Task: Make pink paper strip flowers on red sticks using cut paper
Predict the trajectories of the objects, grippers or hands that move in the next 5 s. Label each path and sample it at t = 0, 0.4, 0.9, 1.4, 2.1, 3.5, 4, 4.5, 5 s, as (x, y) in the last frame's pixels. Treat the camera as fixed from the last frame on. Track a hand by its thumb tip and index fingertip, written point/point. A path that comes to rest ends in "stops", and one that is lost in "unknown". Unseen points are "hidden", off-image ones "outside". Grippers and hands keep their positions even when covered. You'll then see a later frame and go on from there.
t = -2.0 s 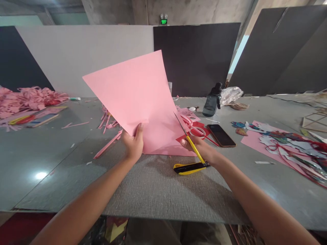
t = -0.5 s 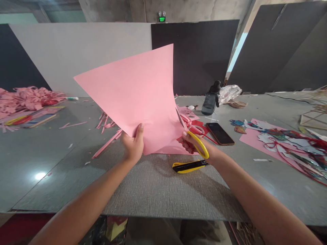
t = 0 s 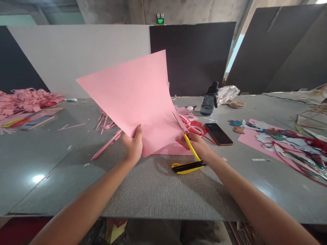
pink paper sheet: (137, 102) (145, 111) (142, 106) (143, 110) (144, 107) (143, 109) stops

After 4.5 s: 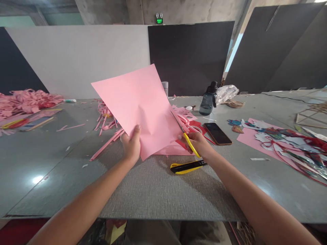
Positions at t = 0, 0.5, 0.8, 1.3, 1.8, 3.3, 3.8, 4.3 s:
pink paper sheet: (140, 109) (139, 109) (141, 108) (146, 108) (146, 110) (153, 113) stops
left hand: (140, 125)/(137, 123) (140, 125)/(138, 123) (140, 125)/(138, 123) (144, 127)/(141, 125) (145, 127)/(142, 126) (148, 130)/(147, 128) (148, 130)/(147, 128) (148, 130)/(149, 131)
right hand: (176, 137)/(187, 143) (175, 139)/(188, 144) (176, 138)/(187, 144) (182, 134)/(190, 144) (177, 135)/(186, 140) (183, 129)/(189, 139) (179, 133)/(189, 138) (178, 136)/(189, 142)

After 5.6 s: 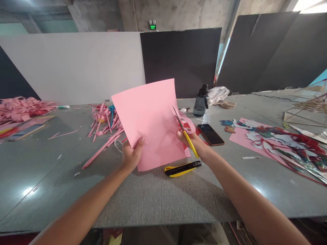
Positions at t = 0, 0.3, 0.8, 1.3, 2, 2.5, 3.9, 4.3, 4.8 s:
pink paper sheet: (152, 122) (150, 121) (157, 127) (161, 128) (153, 123) (156, 127) (153, 125) (154, 125) (158, 127)
left hand: (144, 138)/(144, 140) (142, 137)/(143, 137) (146, 141)/(147, 141) (146, 142)/(147, 140) (147, 140)/(149, 141) (148, 138)/(149, 139) (148, 142)/(150, 141) stops

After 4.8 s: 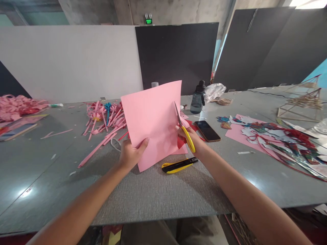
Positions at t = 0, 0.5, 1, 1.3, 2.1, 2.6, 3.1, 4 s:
right hand: (174, 127)/(175, 133) (174, 127)/(172, 131) (172, 129)/(173, 134) (172, 129)/(172, 132) (171, 132)/(174, 134) (171, 135)/(172, 133) (170, 135)/(174, 136) (172, 131)/(179, 134)

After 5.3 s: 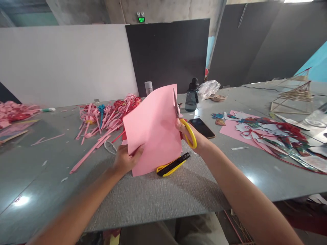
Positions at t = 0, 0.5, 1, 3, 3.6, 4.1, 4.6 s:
left hand: (142, 146)/(141, 149) (144, 147)/(144, 144) (143, 138)/(137, 150) stops
right hand: (175, 119)/(167, 129) (171, 118)/(167, 128) (172, 121)/(170, 127) (169, 124)/(168, 130) stops

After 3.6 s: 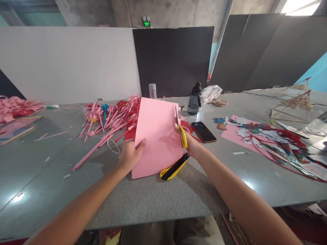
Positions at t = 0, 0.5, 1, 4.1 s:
pink paper sheet: (157, 137) (157, 137) (158, 137) (44, 231)
yellow-handled scissors: (180, 126) (180, 125) (180, 125) (174, 131)
left hand: (146, 140)/(145, 143) (146, 140)/(144, 145) (146, 141)/(144, 146) (42, 201)/(62, 168)
right hand: (174, 124)/(169, 132) (173, 125)/(173, 131) (172, 126)/(175, 132) (179, 139)/(178, 137)

